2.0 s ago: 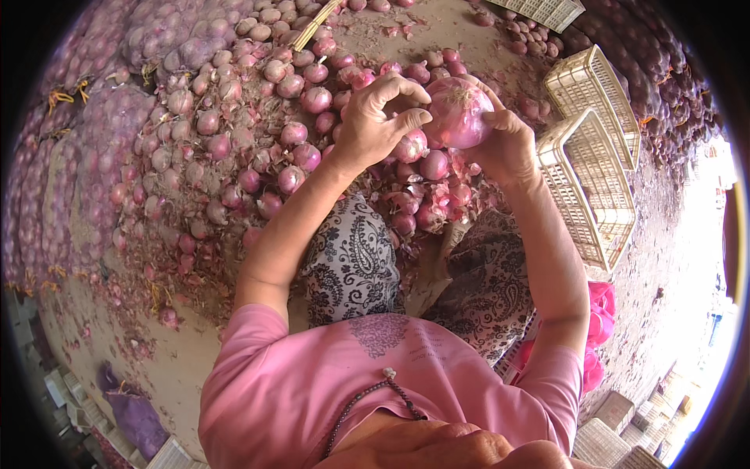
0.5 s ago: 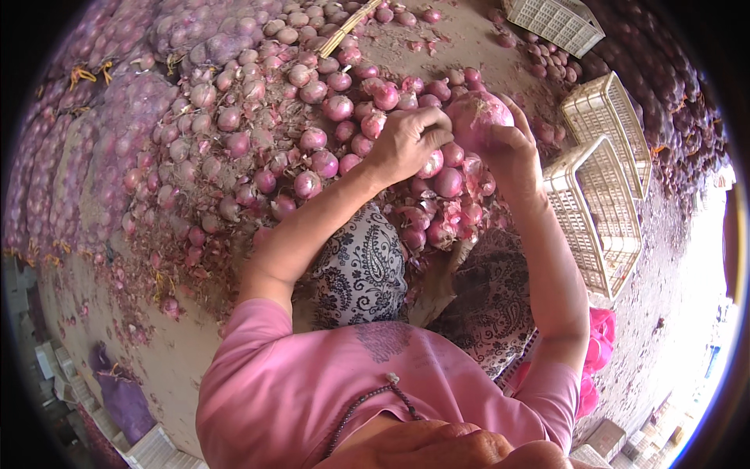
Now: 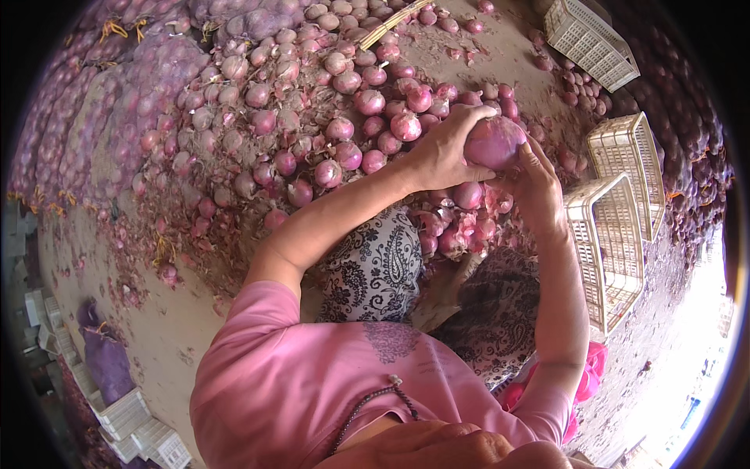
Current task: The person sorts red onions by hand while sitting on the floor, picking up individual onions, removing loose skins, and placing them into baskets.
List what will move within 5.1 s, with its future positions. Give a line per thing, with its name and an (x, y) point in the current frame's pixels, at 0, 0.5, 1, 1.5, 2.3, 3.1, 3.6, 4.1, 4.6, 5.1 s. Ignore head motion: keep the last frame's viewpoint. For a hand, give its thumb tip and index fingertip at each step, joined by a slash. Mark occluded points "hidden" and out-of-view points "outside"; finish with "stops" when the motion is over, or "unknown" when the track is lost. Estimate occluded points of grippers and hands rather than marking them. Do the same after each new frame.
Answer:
large red onion: (495, 143) (483, 138) (414, 160) (406, 128) stops
left hand: (500, 176)/(493, 109) (474, 122)/(493, 120) (414, 149)/(410, 144) (342, 81)/(330, 70) (306, 88)/(296, 80) (377, 76)/(359, 59) (358, 104)/(354, 82) (309, 71)/(299, 62) (311, 86)/(303, 81) (307, 77)/(297, 70)
right hand: (529, 141)/(509, 131) (508, 141)/(513, 126) (487, 226)/(483, 191) (503, 222)/(497, 189) (542, 219)/(546, 208) (558, 230)/(559, 215) (564, 226)/(566, 239) (570, 233)/(577, 254) (579, 238)/(581, 249) (578, 243)/(587, 264)

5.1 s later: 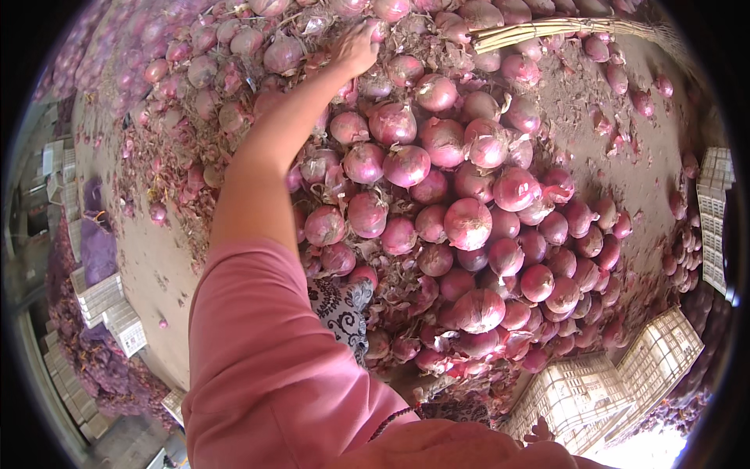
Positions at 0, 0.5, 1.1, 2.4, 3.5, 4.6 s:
left hand: (378, 44)/(369, 26) (436, 50)/(415, 29) (351, 62)/(338, 47) (353, 250)/(375, 210) (230, 349)/(219, 335) (203, 467)/(213, 451)
right hand: (542, 419)/(537, 430) (536, 420)/(540, 422) (531, 419)/(542, 412) (454, 465)/(486, 446) outside/(388, 463) outside

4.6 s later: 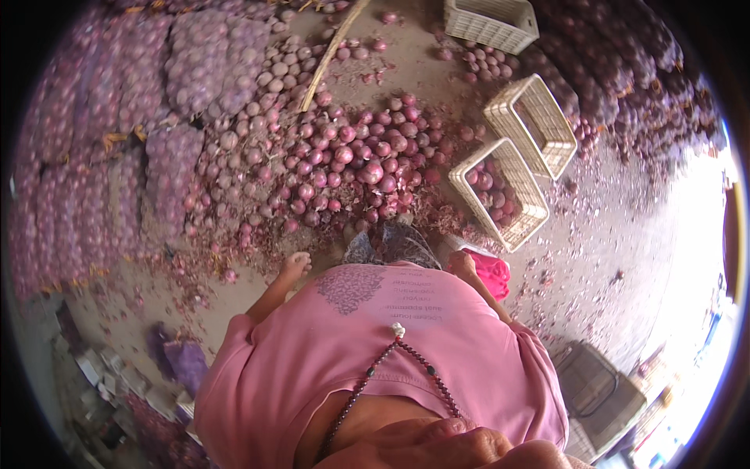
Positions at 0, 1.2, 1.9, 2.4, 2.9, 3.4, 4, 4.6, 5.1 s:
red onion with loose skin: hidden hidden (204, 298) (204, 298) (204, 298) (204, 298) (205, 299) (198, 314) (206, 310)
left hand: (309, 256)/(311, 254) (365, 336)/(365, 333) (303, 358)/(309, 357) (272, 349)/(275, 345) (201, 327)/(204, 323) (209, 316)/(210, 313) (205, 318)/(206, 315) (202, 313)/(209, 310) (208, 310)/(215, 309)
right hand: (451, 260)/(452, 261) (410, 186)/(408, 185) (287, 236)/(289, 235) (233, 247)/(236, 246) (193, 282)/(198, 281) (224, 287)/(227, 284) (207, 292)/(213, 287) (210, 299)/(222, 298) (240, 277)/(240, 260)

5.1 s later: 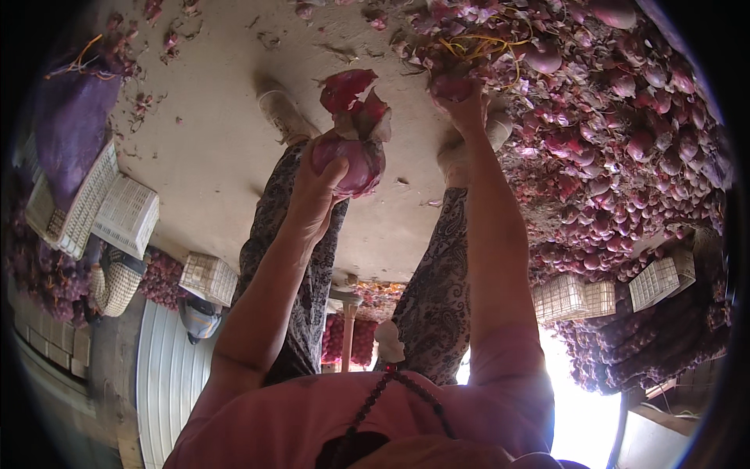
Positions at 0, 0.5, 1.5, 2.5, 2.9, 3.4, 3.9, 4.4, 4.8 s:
red onion with loose skin: (349, 162) (412, 268) (499, 452) hidden hidden hidden hidden hidden hidden
red onion: (451, 86) (475, 182) hidden hidden hidden hidden hidden hidden hidden
left hand: (347, 158)/(338, 134) (392, 263)/(370, 200) (480, 437)/(510, 428) (381, 433)/(362, 420) (237, 337)/(237, 337) (245, 352)/(238, 336) (173, 362)/(174, 345) (79, 251)/(81, 245) unknown
right hand: (433, 100)/(471, 79) (505, 188)/(470, 161) (519, 412)/(527, 416) (501, 357)/(499, 354) (531, 360)/(529, 355) (556, 324)/(560, 313) unknown

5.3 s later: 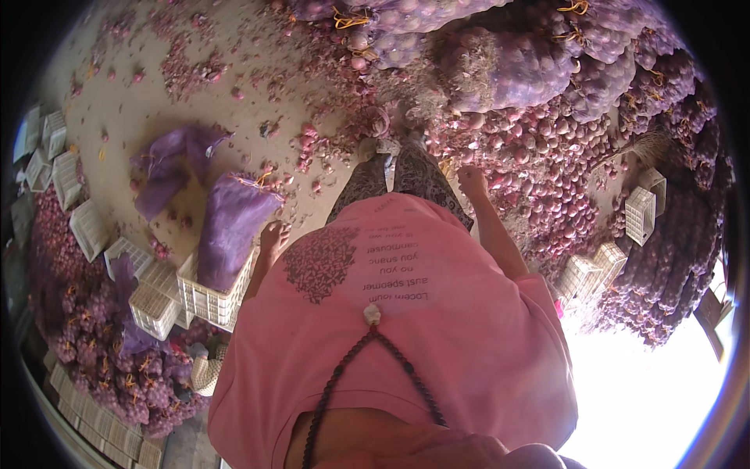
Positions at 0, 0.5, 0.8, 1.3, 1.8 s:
left hand: (282, 223)/(282, 218) (286, 186)/(288, 185) (289, 149)/(289, 146) (390, 176)/(383, 175) (445, 211)/(443, 206)
right hand: (458, 172)/(457, 172) (454, 211)/(454, 210) (449, 247)/(446, 244) (395, 312)/(394, 309) (347, 322)/(347, 319)

